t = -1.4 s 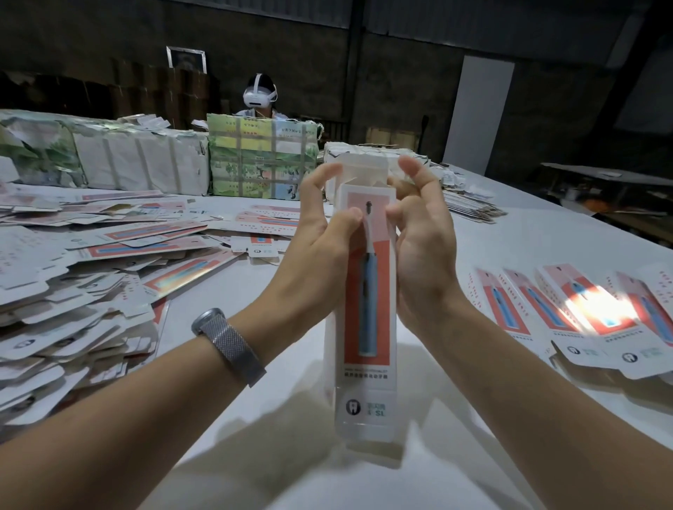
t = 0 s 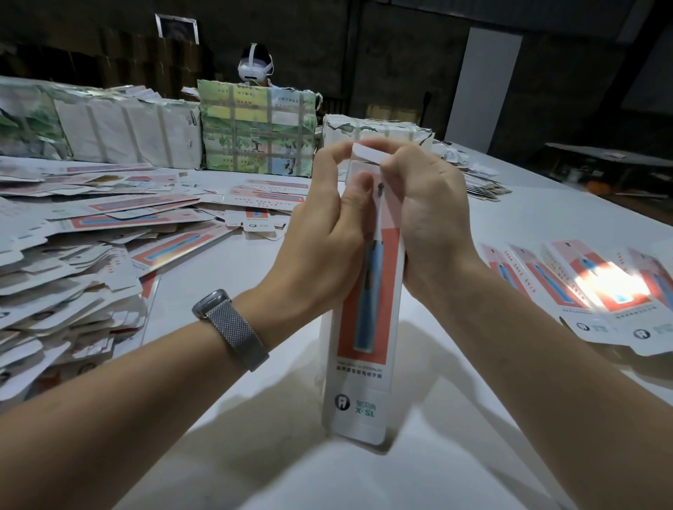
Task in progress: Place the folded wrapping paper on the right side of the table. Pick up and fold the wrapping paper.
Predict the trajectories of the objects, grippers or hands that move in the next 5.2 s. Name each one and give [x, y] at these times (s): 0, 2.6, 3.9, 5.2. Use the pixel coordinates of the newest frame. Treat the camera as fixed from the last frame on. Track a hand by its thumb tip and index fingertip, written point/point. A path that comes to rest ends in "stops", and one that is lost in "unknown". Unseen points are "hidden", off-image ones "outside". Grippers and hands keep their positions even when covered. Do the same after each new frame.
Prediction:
red and white toothbrush carton: [367, 300] [634, 287] stops
left hand: [366, 169]/[372, 148] [278, 219]/[279, 216] [190, 218]/[196, 218] [387, 144]/[396, 146]
right hand: [383, 163]/[355, 152] [520, 204]/[513, 187] [361, 242]/[350, 239] [368, 146]/[360, 136]

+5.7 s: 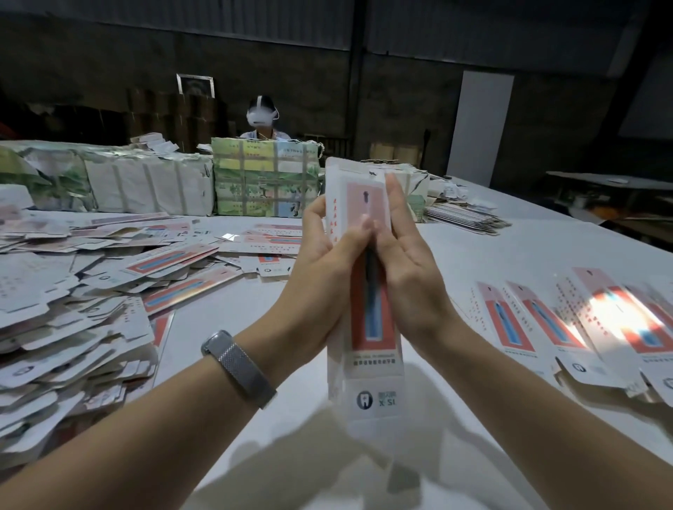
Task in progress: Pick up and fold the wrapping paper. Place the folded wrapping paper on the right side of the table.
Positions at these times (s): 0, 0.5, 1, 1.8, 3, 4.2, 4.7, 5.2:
red and white toothbrush carton: [366, 294] [382, 304] [391, 329] [370, 343] [361, 341] [369, 317] [617, 315] [621, 321]
left hand: [369, 222]/[356, 196] [371, 226]/[369, 189] [375, 221]/[374, 196] [367, 218]/[370, 215] [365, 212]/[371, 194] [339, 180]/[346, 188] unknown
right hand: [373, 217]/[391, 164] [388, 209]/[387, 181] [386, 218]/[375, 201] [375, 204]/[363, 208] [385, 207]/[362, 204] [346, 202]/[358, 161] [518, 272]/[521, 266] [399, 253]/[398, 257]

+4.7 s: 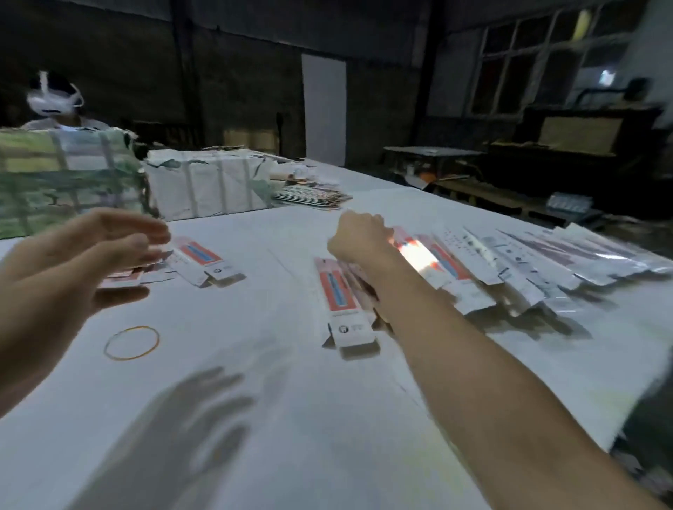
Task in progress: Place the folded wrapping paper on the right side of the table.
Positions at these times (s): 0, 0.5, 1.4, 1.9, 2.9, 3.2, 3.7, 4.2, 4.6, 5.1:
red and white toothbrush carton: hidden hidden hidden outside [119, 294] [131, 304] [129, 324] [153, 321] [151, 318] [136, 333]
right hand: [340, 240]/[343, 235] [210, 247]/[209, 252] [19, 381]/[21, 401] [55, 230]/[89, 205] [114, 184]/[123, 138] [117, 183]/[144, 171] [136, 181]/[163, 222] [146, 171]/[164, 156] [140, 201]/[137, 168] [123, 218]/[104, 184]

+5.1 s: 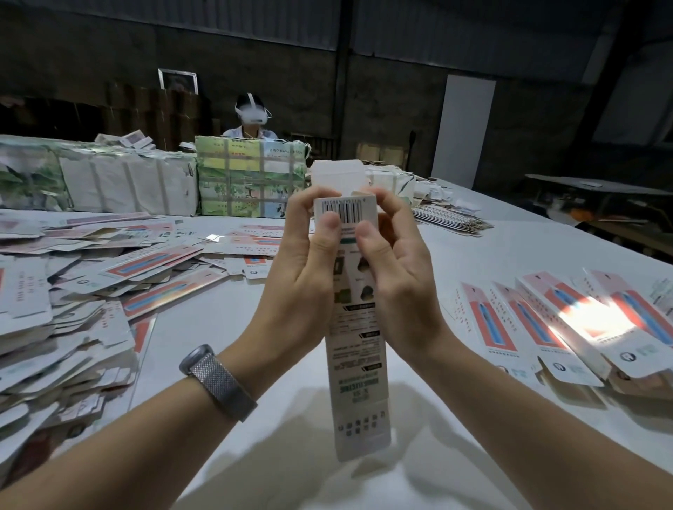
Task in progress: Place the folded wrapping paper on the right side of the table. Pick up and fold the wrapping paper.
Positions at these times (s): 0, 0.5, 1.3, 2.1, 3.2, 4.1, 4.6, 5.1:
red and white toothbrush carton: [354, 318] [359, 334] [359, 357] [357, 354] [361, 361] [384, 298] [671, 339] [604, 345]
left hand: [335, 216]/[348, 201] [342, 202]/[362, 217] [345, 205]/[361, 220] [371, 219]/[357, 172] [368, 205]/[371, 188] [325, 171]/[341, 190] unknown
right hand: [363, 222]/[357, 194] [367, 216]/[373, 216] [374, 215]/[359, 228] [368, 221]/[344, 214] [376, 208]/[350, 209] [325, 244]/[347, 175] [565, 281]/[561, 270] [400, 240]/[396, 242]

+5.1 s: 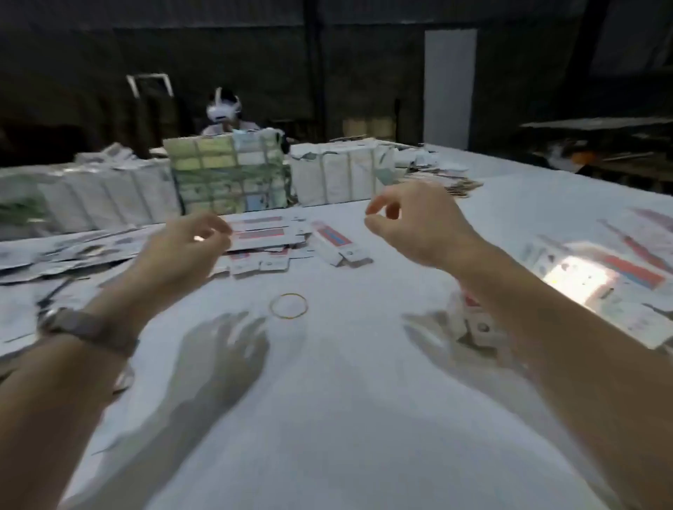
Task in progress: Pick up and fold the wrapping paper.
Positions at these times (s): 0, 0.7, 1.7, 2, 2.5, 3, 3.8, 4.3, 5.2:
red and white toothbrush carton: hidden hidden [322, 232] [307, 254] [319, 273] [314, 283] [320, 285] [315, 289] [319, 281]
left hand: [231, 233]/[237, 224] [110, 310]/[120, 305] [311, 197]/[335, 181] [284, 199]/[330, 191] [318, 227]/[316, 215] [301, 205]/[312, 192] [280, 203]/[362, 246] [284, 196]/[358, 262] [311, 187]/[277, 168]
right hand: [364, 215]/[361, 217] [276, 311]/[269, 317] [314, 210]/[331, 171] [302, 202]/[302, 194] [332, 181]/[330, 135] [308, 190]/[312, 175] [324, 165]/[324, 204] [318, 168]/[315, 204] [316, 187]/[343, 128]

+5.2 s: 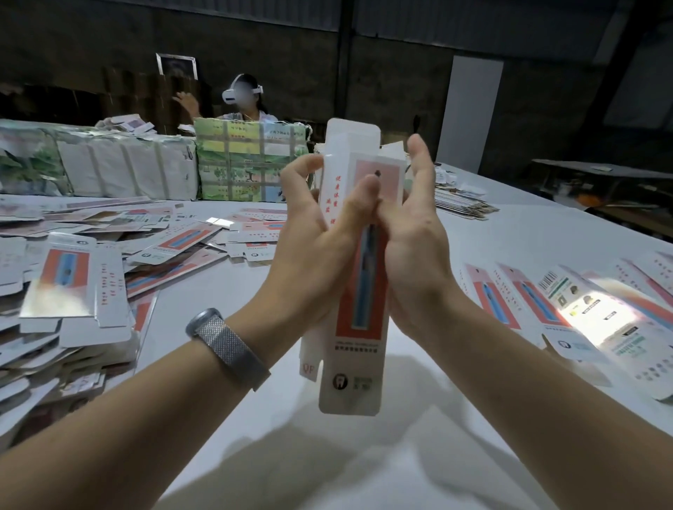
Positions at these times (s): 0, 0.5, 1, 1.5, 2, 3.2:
red and white toothbrush carton: [357, 276] [366, 288] [369, 304] [371, 314] [362, 315] [365, 324]
left hand: [375, 176]/[333, 154] [362, 194]/[354, 149] [353, 195]/[361, 183] [357, 202]/[363, 175] [362, 208]/[362, 178] [370, 205]/[375, 177]
right hand: [371, 178]/[405, 124] [376, 185]/[363, 152] [375, 189]/[378, 164] [384, 182]/[365, 184] [376, 198]/[348, 181] [389, 189]/[364, 187]

